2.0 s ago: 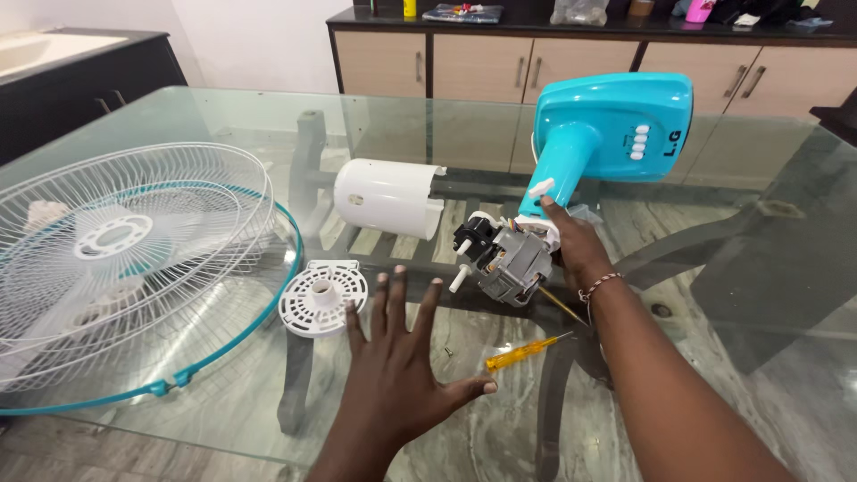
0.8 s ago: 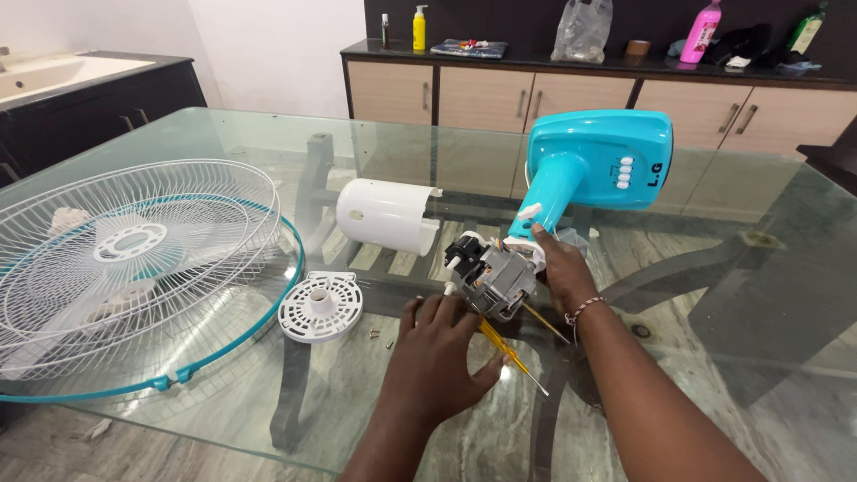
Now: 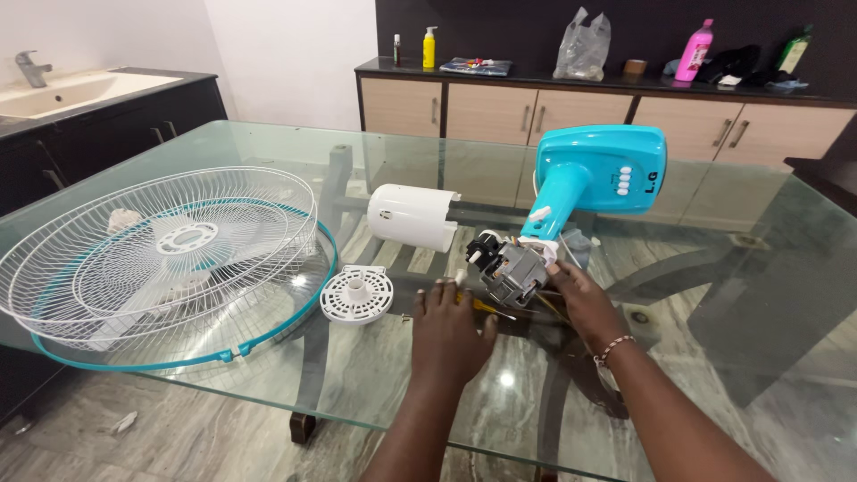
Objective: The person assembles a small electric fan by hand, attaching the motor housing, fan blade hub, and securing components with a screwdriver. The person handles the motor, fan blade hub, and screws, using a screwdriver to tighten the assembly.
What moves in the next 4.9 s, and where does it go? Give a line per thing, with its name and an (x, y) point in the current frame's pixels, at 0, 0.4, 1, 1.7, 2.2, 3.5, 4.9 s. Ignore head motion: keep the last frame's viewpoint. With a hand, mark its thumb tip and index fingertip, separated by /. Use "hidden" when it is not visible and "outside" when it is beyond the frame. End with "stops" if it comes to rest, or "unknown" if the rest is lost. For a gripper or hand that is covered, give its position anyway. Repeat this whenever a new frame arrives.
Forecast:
teal fan stand with motor: (553, 208) (556, 208) (557, 205) (550, 200) (556, 192) (561, 182) (569, 181)
white cylindrical motor housing: (412, 217) (412, 217) (412, 217) (412, 217) (415, 214) (461, 209) (488, 229)
left hand: (492, 317)/(463, 288) (477, 314)/(452, 282) (470, 311)/(461, 287) (475, 309)/(466, 284) (446, 244)/(419, 221) (468, 246)/(442, 202) (494, 234)/(444, 199)
right hand: (552, 268)/(549, 266) (551, 289)/(552, 278) (540, 304)/(549, 274) (535, 307)/(546, 267) (537, 294)/(543, 254) (523, 268)/(529, 227) (522, 263)/(534, 234)

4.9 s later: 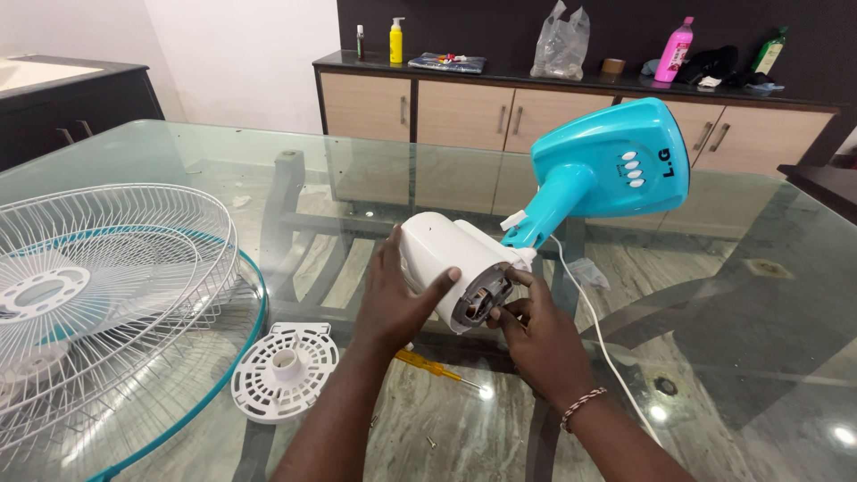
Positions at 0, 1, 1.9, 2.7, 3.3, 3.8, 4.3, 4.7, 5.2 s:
teal fan stand with motor: (552, 208) (546, 211) (557, 206) (509, 225) (509, 224) (504, 219) (494, 215) (482, 206) (461, 200)
white cylindrical motor housing: (451, 265) (437, 247) (450, 227) (368, 230) (379, 241) (398, 245) (406, 241) (409, 238) (399, 233)
left hand: (458, 275)/(396, 226) (430, 277)/(400, 229) (449, 284)/(411, 220) (351, 259)/(316, 258) (392, 272)/(339, 246) (405, 275)/(398, 256) (419, 281)/(413, 268) (438, 285)/(440, 275) (445, 287)/(448, 256)
right hand: (494, 312)/(508, 273) (504, 308)/(513, 256) (532, 293)/(544, 256) (506, 344)/(495, 294) (532, 330)/(550, 304) (542, 296)/(590, 241) (540, 260)/(558, 218) (513, 240)/(513, 204) (454, 265)/(448, 215)

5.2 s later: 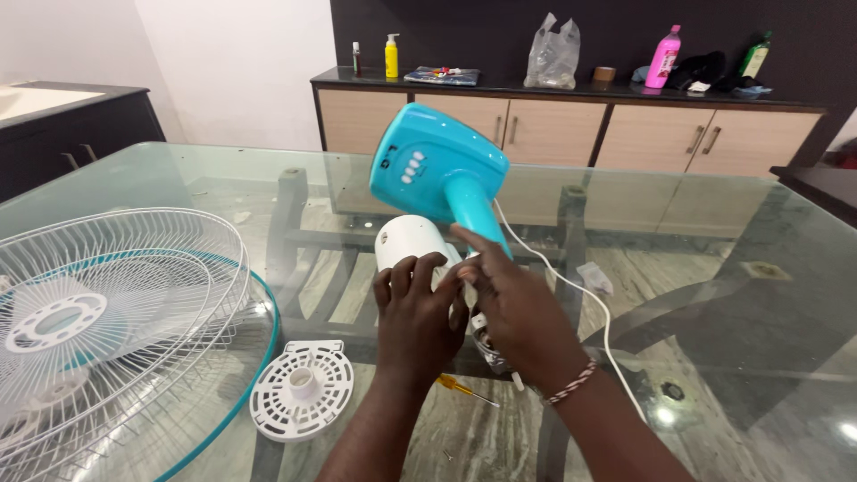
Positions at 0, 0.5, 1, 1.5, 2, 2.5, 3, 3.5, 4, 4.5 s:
teal fan stand with motor: (473, 212) (493, 219) (488, 222) (489, 227) (490, 229) (494, 251) (427, 253) (425, 254) (439, 251) (478, 242)
white cylindrical motor housing: (411, 245) (424, 250) (424, 262) (361, 302) stops
white round slotted motor cover: (301, 390) (301, 390) (301, 390) (301, 390) (312, 382) (319, 388) (321, 381) (321, 381) (321, 378) (319, 374)
left hand: (458, 296)/(460, 266) (457, 302)/(456, 290) (450, 307)/(453, 296) (350, 373)/(347, 348) (316, 374)/(294, 355) (319, 377)/(298, 362) (325, 373)/(304, 356) (322, 373)/(301, 355) stops
right hand: (469, 275)/(460, 227) (494, 268)/(480, 257) (491, 264)/(480, 271) (486, 266)/(481, 275) (488, 277)/(479, 288) (501, 345)/(510, 303) (509, 382)/(510, 335) (484, 441)/(485, 352) (479, 420)/(486, 341) (504, 372)/(535, 315)

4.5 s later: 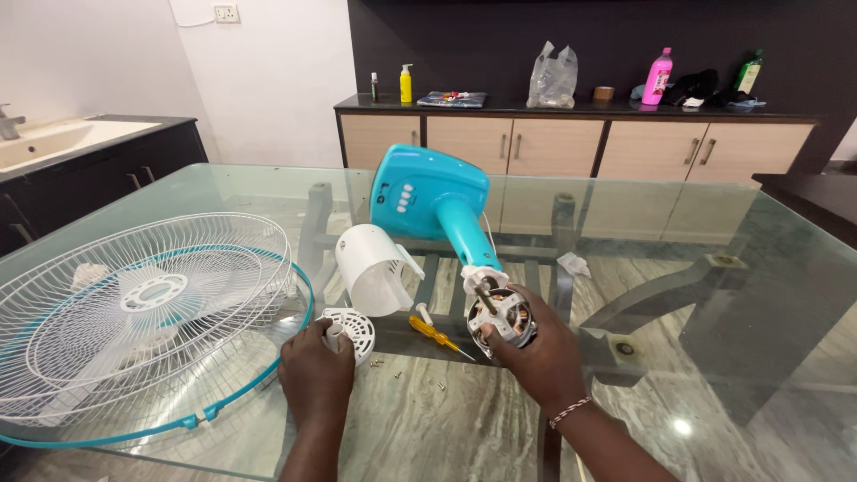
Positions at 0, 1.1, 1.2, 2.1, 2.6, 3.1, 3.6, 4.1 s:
teal fan stand with motor: (465, 233) (483, 235) (481, 233) (468, 202) (459, 194) (468, 226) (472, 233) (473, 239)
white round slotted motor cover: (343, 335) (333, 325) (335, 318) (509, 262) (498, 249) (497, 285) (504, 307) (502, 311)
left hand: (344, 336)/(326, 323) (326, 334)/(309, 320) (326, 326)/(309, 311) (493, 266)/(489, 239) (482, 254)/(472, 226) (490, 280)/(474, 264) (499, 302)/(478, 290) (502, 305)/(470, 295)
right hand: (483, 330)/(510, 290) (475, 335)/(509, 290) (472, 337)/(509, 291) (463, 339)/(508, 297) (466, 342)/(506, 295) (476, 336)/(516, 307) (481, 337)/(519, 303) (483, 353)/(533, 271)

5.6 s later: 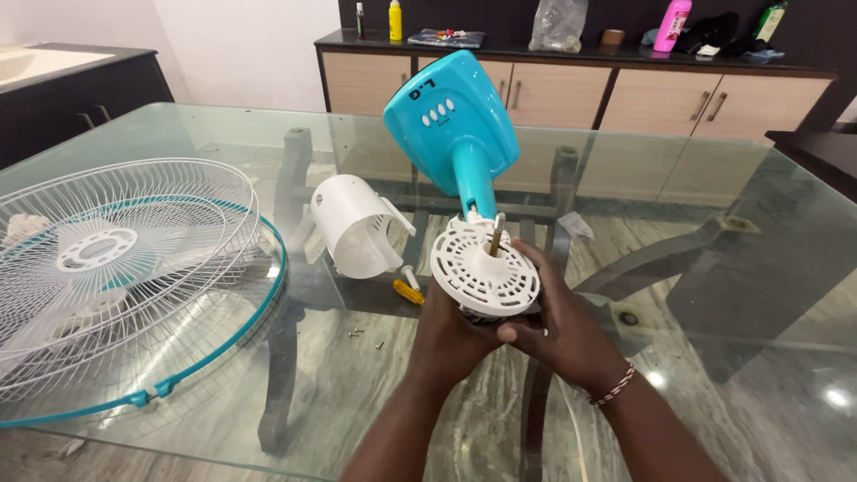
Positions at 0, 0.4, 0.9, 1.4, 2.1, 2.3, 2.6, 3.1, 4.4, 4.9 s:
teal fan stand with motor: (473, 181) (475, 186) (479, 187) (478, 188) (478, 187) (478, 188) (477, 190) (477, 191) (464, 196) (468, 195)

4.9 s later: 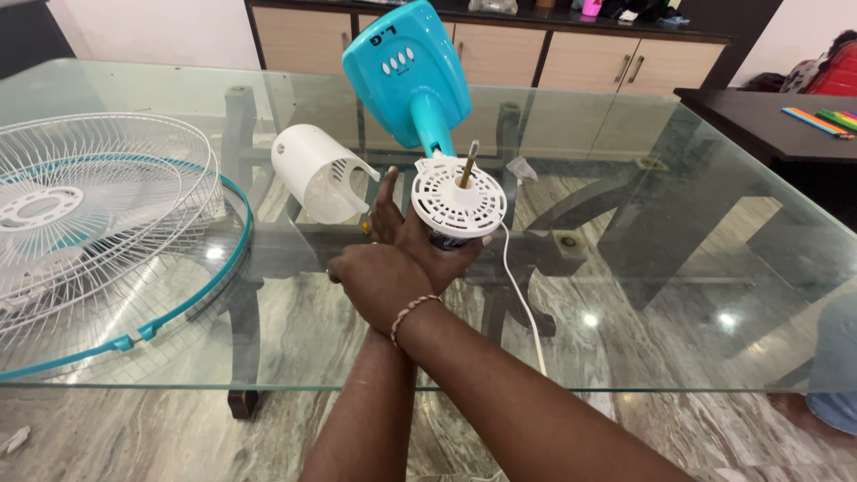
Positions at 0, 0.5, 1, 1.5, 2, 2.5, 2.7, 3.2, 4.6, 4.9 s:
teal fan stand with motor: (431, 129) (429, 118) (421, 114) stops
small metal screw: hidden hidden (473, 194) (462, 201) (479, 183) (474, 199) (468, 198) (469, 196) (462, 207) (464, 209)
right hand: (348, 276)/(340, 280) (397, 311)/(384, 288) (480, 194)/(487, 170) (474, 214)/(477, 187) (495, 198)/(487, 176) (483, 204)/(482, 192) (472, 205)/(466, 188) (475, 206)/(472, 190) (476, 219)/(478, 185) (479, 222)/(477, 186)

